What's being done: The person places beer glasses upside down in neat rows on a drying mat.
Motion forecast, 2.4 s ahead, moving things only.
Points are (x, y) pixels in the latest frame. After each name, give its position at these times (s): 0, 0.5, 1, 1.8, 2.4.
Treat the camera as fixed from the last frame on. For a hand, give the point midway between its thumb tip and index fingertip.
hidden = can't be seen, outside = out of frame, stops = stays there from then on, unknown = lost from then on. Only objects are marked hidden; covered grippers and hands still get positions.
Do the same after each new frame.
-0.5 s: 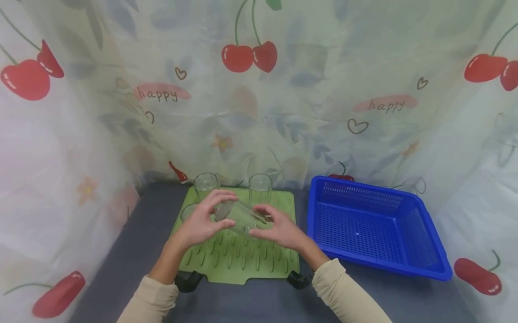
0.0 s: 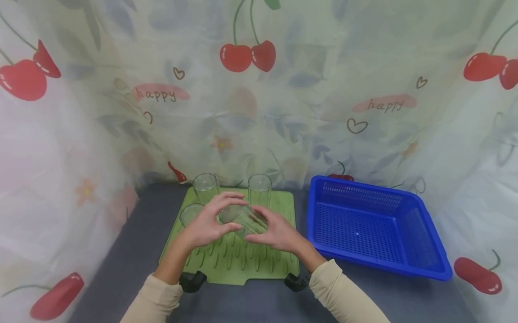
clear beer glass: (243, 221) (247, 217) (252, 219) (256, 222) (257, 225)
left hand: (245, 214) (237, 205) (203, 186) (187, 200) (187, 215)
right hand: (248, 219) (253, 217) (256, 220) (259, 223) (259, 224)

